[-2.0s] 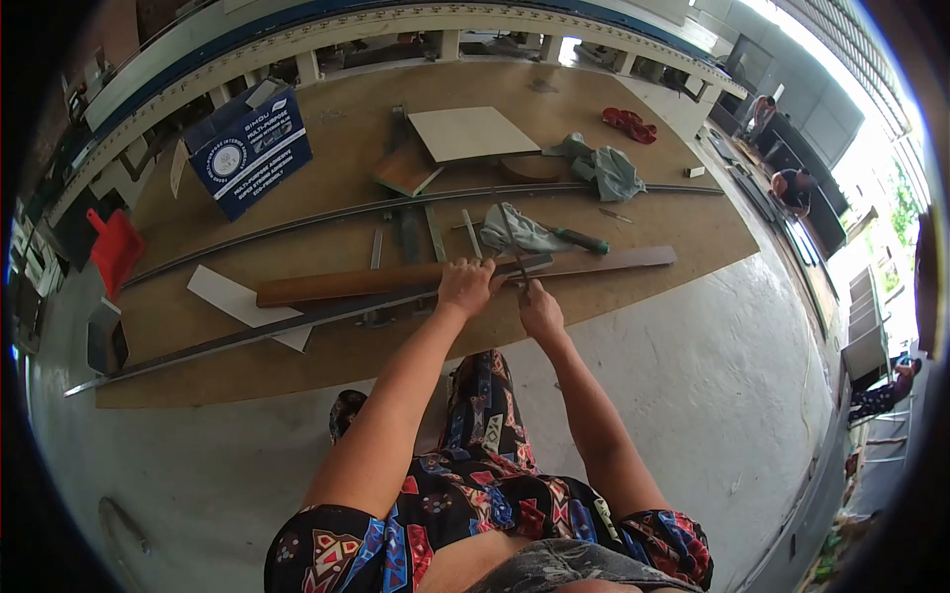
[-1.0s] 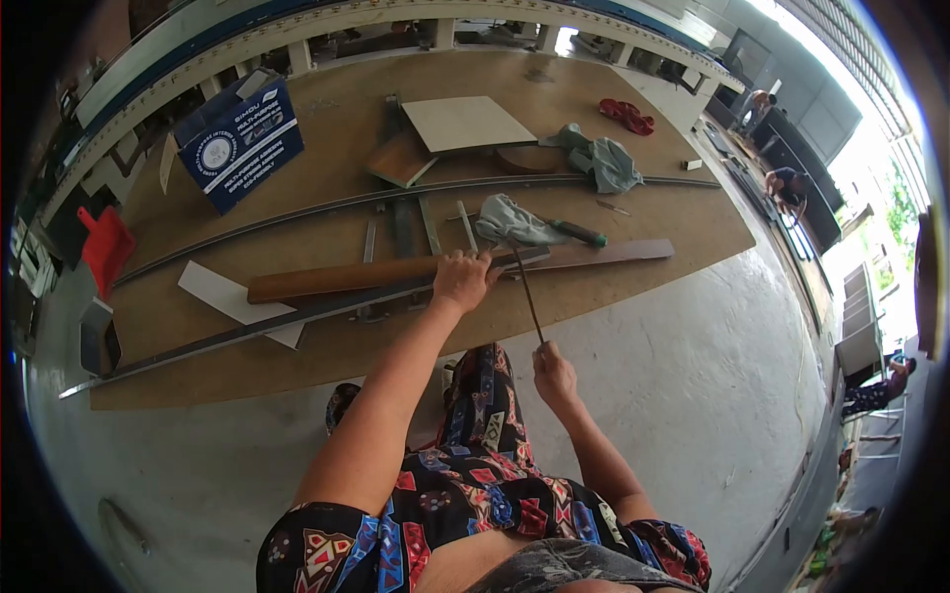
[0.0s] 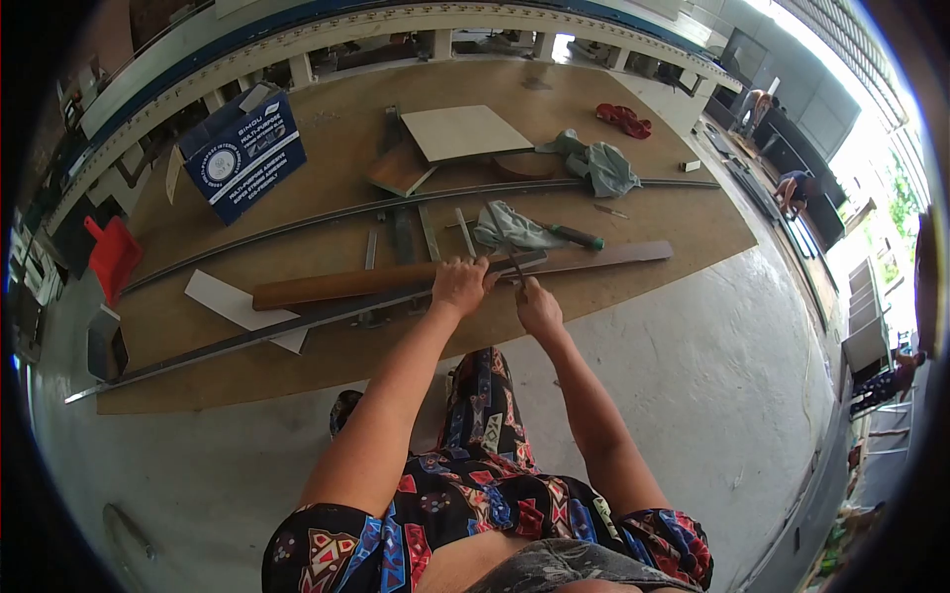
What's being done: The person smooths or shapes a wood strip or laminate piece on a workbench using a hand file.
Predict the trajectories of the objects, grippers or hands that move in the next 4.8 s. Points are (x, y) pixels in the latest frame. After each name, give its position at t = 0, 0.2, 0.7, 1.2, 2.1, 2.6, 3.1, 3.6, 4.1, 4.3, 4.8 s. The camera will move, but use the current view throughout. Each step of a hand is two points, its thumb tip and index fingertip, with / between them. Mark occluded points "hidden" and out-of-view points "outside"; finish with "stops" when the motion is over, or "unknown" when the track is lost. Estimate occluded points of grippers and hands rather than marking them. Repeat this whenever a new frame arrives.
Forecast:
long thin metal hand file: (508, 246) (511, 249) (513, 257) (529, 309) (527, 303) (514, 256) (512, 255) (528, 305) (513, 257) (526, 298) (514, 257)
right hand: (519, 290)/(528, 290) (518, 296)/(526, 296) (521, 303)/(530, 303) (535, 360)/(542, 359) (536, 356)/(542, 357) (522, 310)/(529, 308) (523, 305)/(532, 304) (535, 357)/(543, 357) (525, 314)/(532, 313) (533, 353)/(542, 354) (522, 312)/(532, 313)

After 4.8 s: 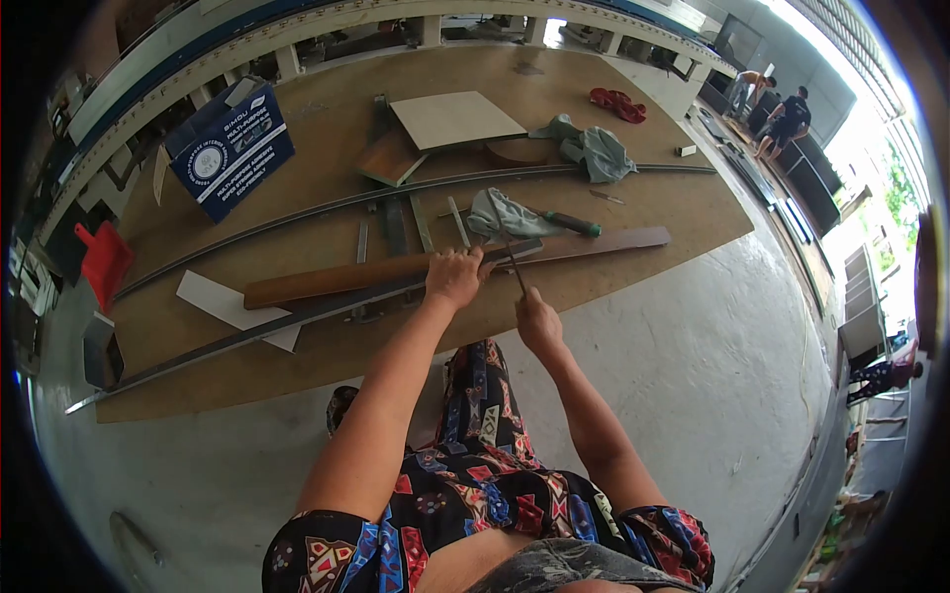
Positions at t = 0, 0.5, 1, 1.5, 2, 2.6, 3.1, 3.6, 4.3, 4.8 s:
long thin metal hand file: (508, 246) (504, 235) (522, 288) (510, 253) (501, 232) (520, 290) (515, 286) (520, 285) (514, 283) (518, 291)
right hand: (518, 302)/(528, 303) (515, 283)/(524, 283) (530, 342)/(537, 339) (521, 312)/(528, 309) (512, 278)/(522, 279) (527, 343)/(532, 341) (519, 344)/(525, 343) (525, 343)/(531, 342) (516, 341)/(526, 345) (525, 342)/(534, 341)

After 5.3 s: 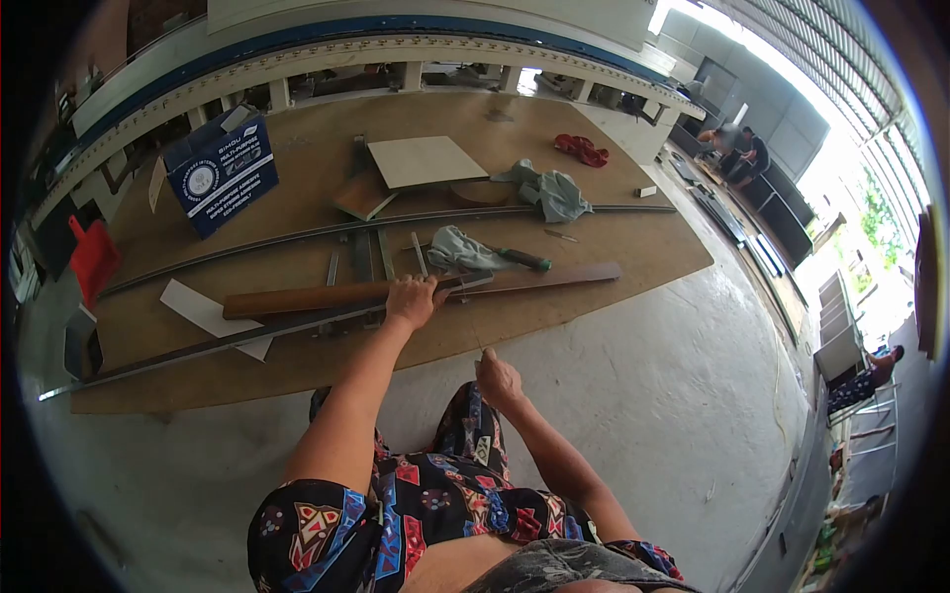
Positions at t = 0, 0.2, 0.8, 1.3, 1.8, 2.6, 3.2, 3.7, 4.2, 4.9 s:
long thin metal hand file: (473, 319) (473, 320) (460, 274) (471, 314) (469, 301) (471, 315) (464, 280) (460, 275) (472, 312) (473, 323)
right hand: (476, 363)/(488, 363) (476, 366)/(486, 365) (464, 320)/(474, 321) (477, 363)/(486, 364) (475, 349)/(485, 352) (476, 362)/(485, 364) (468, 328)/(477, 324) (465, 311)/(476, 313) (478, 359)/(486, 361) (477, 370)/(486, 371)

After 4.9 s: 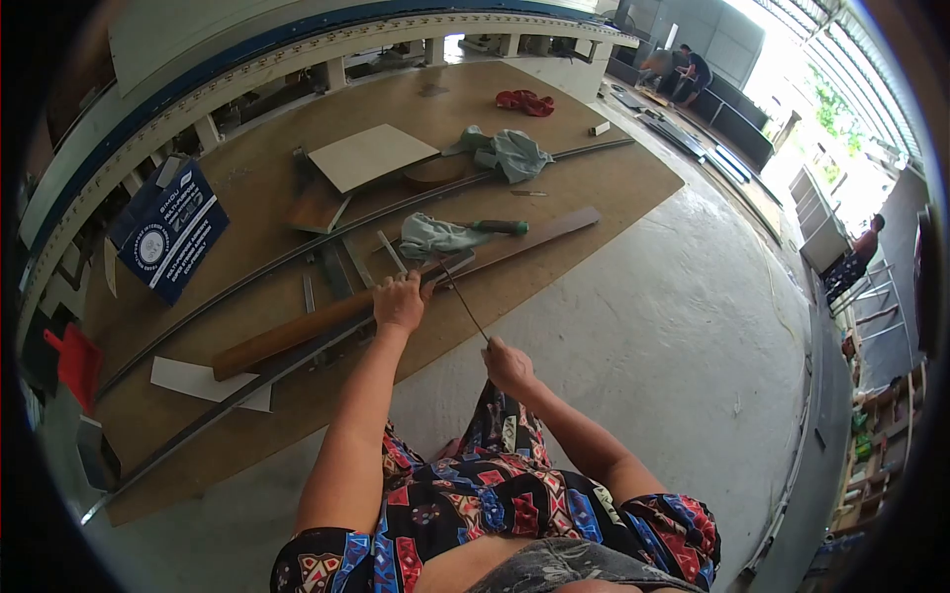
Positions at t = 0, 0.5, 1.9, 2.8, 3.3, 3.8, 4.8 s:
long thin metal hand file: (466, 307) (455, 285) (445, 270) (462, 296) (440, 259) (458, 286) (440, 255)
right hand: (484, 354)/(493, 352) (475, 333)/(484, 331) (466, 315)/(475, 314) (481, 340)/(490, 338) (458, 299)/(467, 299) (479, 332)/(488, 330) (455, 298)/(464, 297)

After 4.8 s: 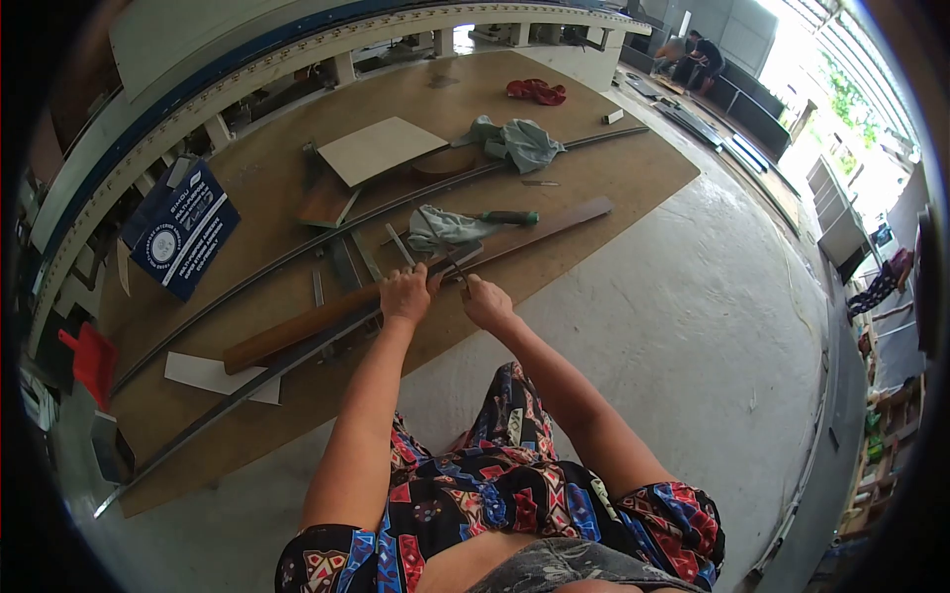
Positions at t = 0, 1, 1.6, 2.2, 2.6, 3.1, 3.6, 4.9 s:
long thin metal hand file: (447, 248) (474, 294) (457, 268) (445, 250) (474, 292) (456, 267) (444, 249) (471, 289)
right hand: (462, 290)/(472, 289) (495, 340)/(504, 340) (478, 314)/(486, 313) (464, 290)/(473, 288) (497, 340)/(506, 339) (480, 318)/(489, 317) (468, 293)/(477, 294) (493, 339)/(503, 339)

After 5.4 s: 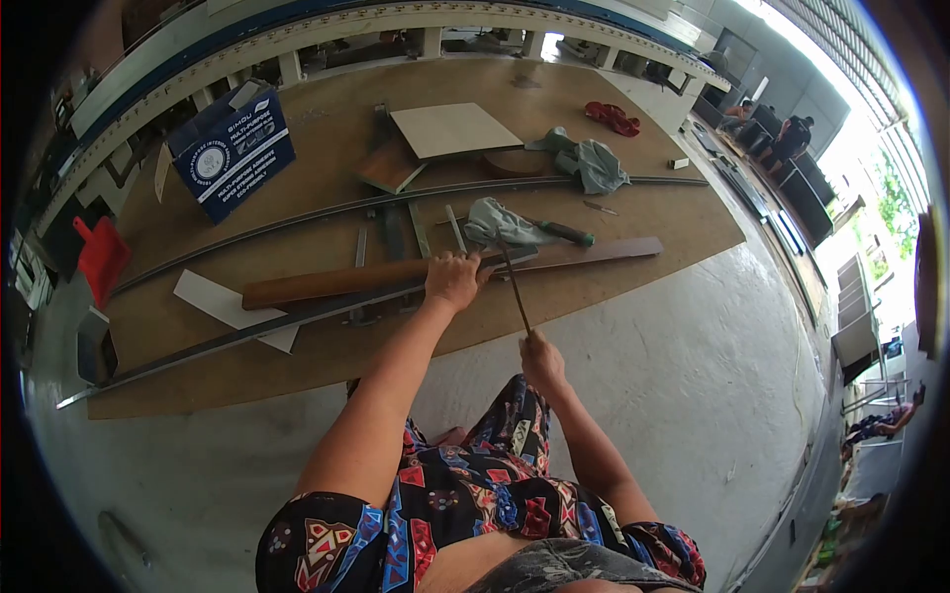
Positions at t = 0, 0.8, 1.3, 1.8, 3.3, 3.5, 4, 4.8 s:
long thin metal hand file: (515, 289) (503, 247) (502, 244) (502, 243) (501, 246) (499, 249) (499, 238) (502, 240)
right hand: (522, 342)/(529, 343) (505, 289)/(514, 291) stops

